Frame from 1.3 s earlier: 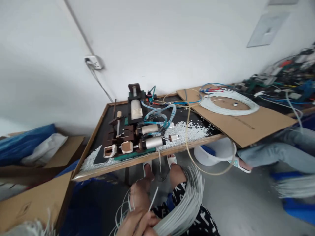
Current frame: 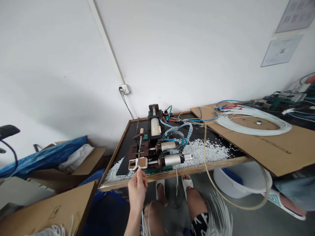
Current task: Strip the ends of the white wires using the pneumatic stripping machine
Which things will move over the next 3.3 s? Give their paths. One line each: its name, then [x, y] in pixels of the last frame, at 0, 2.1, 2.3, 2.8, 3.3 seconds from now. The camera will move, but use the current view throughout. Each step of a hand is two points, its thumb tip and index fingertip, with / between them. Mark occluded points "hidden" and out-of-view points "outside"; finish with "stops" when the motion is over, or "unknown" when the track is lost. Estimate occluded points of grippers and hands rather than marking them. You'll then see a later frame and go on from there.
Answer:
single white wire: hidden [161, 183] [146, 180] [142, 173] [139, 170]
left hand: [142, 167]/[146, 178] [158, 202]/[161, 211] [141, 192]/[148, 197] [142, 182]/[143, 185] [142, 179]/[145, 188]

